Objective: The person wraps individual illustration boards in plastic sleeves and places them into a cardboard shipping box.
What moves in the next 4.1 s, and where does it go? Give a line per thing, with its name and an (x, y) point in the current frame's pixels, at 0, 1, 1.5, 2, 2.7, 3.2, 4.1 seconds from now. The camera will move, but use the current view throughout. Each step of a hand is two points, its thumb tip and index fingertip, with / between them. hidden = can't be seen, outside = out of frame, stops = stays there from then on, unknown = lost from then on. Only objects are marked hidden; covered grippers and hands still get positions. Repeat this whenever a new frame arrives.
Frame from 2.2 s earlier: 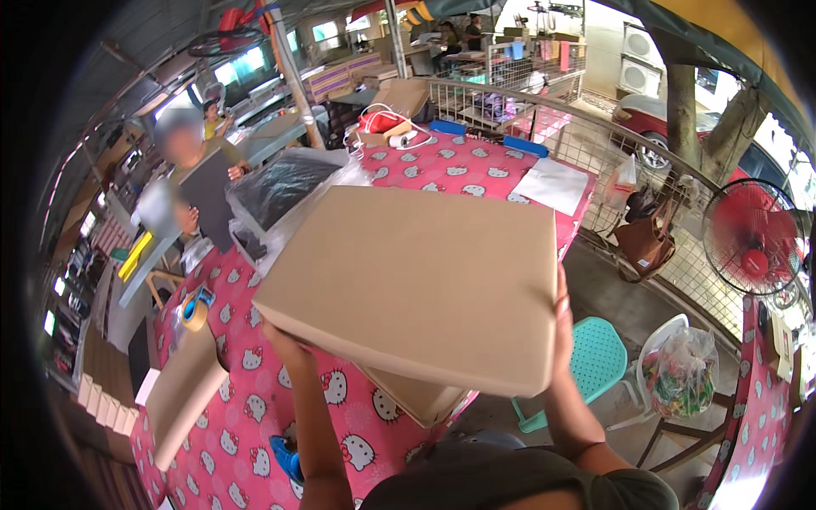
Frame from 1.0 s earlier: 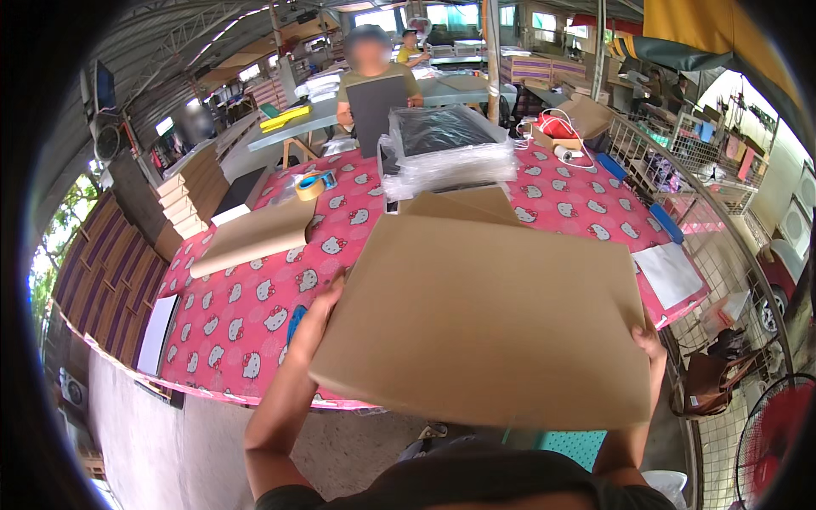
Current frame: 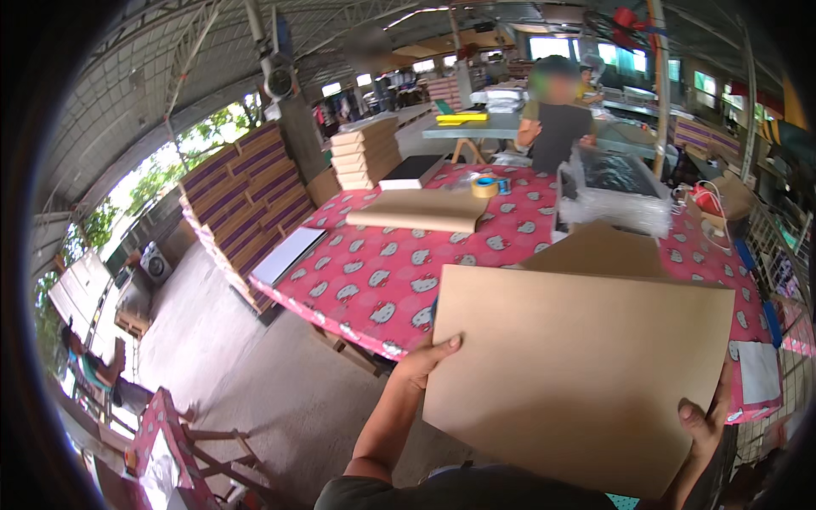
brown paper-wrapped pack of boards: (574, 370) (234, 420) (195, 354) (169, 329) (155, 304) (150, 292) (158, 266)
left hand: (455, 341)/(457, 323) (222, 471)/(224, 467) (185, 402)/(192, 409) (159, 365)/(164, 373) (146, 333)/(148, 341) (139, 314)/(143, 321) (149, 283)/(151, 289)
right hand: (687, 412)/(715, 345) (252, 369)/(251, 341) (206, 312)/(205, 300) (177, 296)/(178, 286) (159, 283)/(159, 277) (152, 275)/(157, 272) (160, 253)/(164, 250)

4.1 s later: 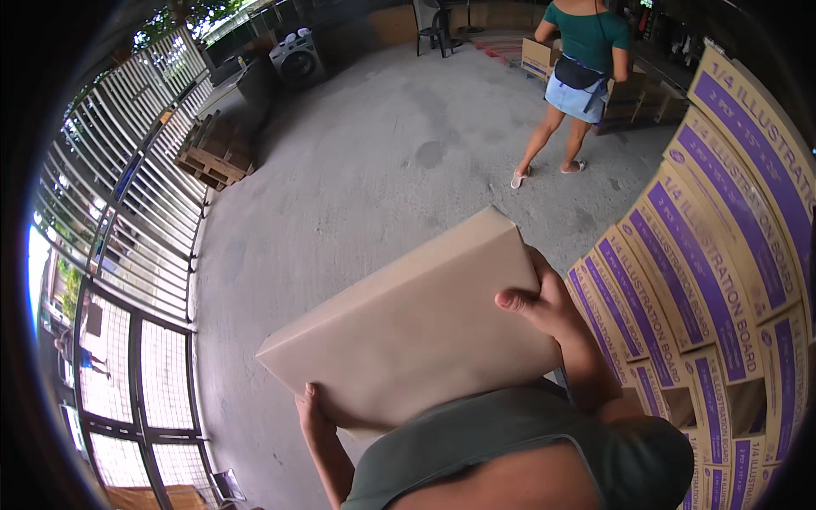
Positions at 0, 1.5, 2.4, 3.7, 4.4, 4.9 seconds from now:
brown paper-wrapped pack of boards: (414, 329) (480, 60) (503, 29) (531, 42) (530, 60) (534, 59)
left hand: (307, 385)/(307, 368) (442, 48)/(438, 57) (477, 21)/(471, 27) (522, 27)/(520, 31) (526, 48)/(523, 52) (530, 49)/(528, 52)
right hand: (499, 297)/(507, 244) (507, 43)/(519, 47) (521, 18)/(529, 20) (551, 41)/(549, 48) (549, 58)/(549, 68) (552, 58)/(549, 64)

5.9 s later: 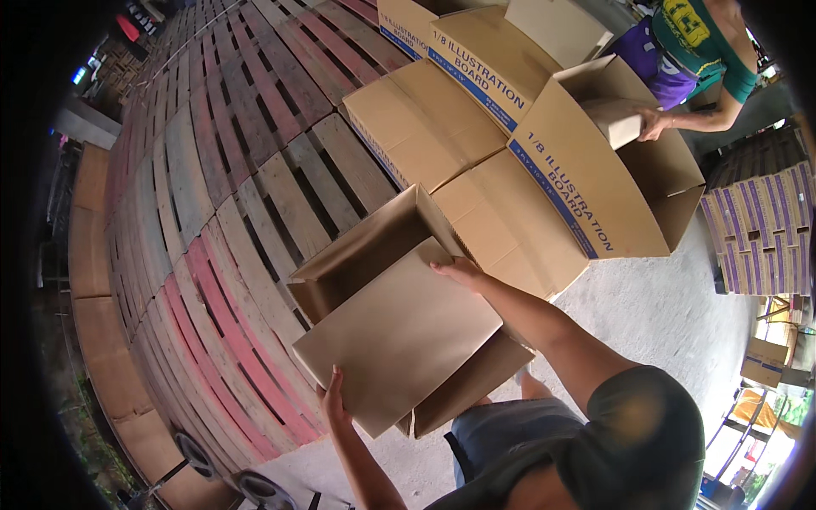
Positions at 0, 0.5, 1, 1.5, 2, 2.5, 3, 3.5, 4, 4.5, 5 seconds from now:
brown paper-wrapped pack of boards: (398, 335) (395, 294) (398, 278) (415, 300) (496, 245) (537, 225) (521, 218) (496, 226) (495, 216) (542, 219) (542, 219)
open cardboard shipping box: (408, 306) (408, 306) (408, 304) (449, 341) (588, 302) (605, 250) (583, 228) (565, 215) (583, 223) (564, 227) (574, 206)
left hand: (337, 364)/(331, 360) (334, 327)/(326, 332) (356, 363)/(345, 367) (302, 360)/(307, 356) (381, 334)/(381, 330) (485, 311)/(479, 312) (490, 306)/(478, 302) (495, 320)/(488, 318) (496, 300)/(481, 299) (478, 266)/(469, 245) (488, 260)/(472, 242)
right hand: (433, 262)/(443, 260) (426, 230)/(441, 227) (481, 278)/(492, 262) (492, 222)/(495, 217) (608, 190)/(607, 185) (621, 201)/(621, 199) (555, 247)/(555, 239) (515, 244)/(513, 246) (519, 238)/(516, 235) (664, 287)/(659, 279) (552, 456)/(551, 456)

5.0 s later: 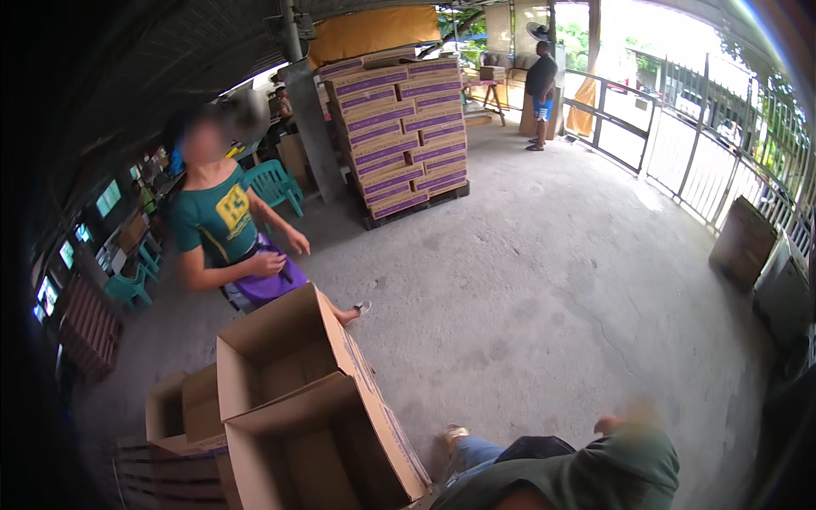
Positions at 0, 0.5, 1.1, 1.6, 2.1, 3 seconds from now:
left hand: outside (405, 378)/(375, 376) (511, 229)/(497, 231) (543, 25)/(532, 21) (572, 23)/(565, 21) (589, 112)/(590, 116)
right hand: (593, 428)/(596, 425) (576, 351)/(578, 351) (610, 323)/(614, 327) (633, 313)/(633, 319) (650, 234)/(652, 238) (642, 221)/(644, 227)

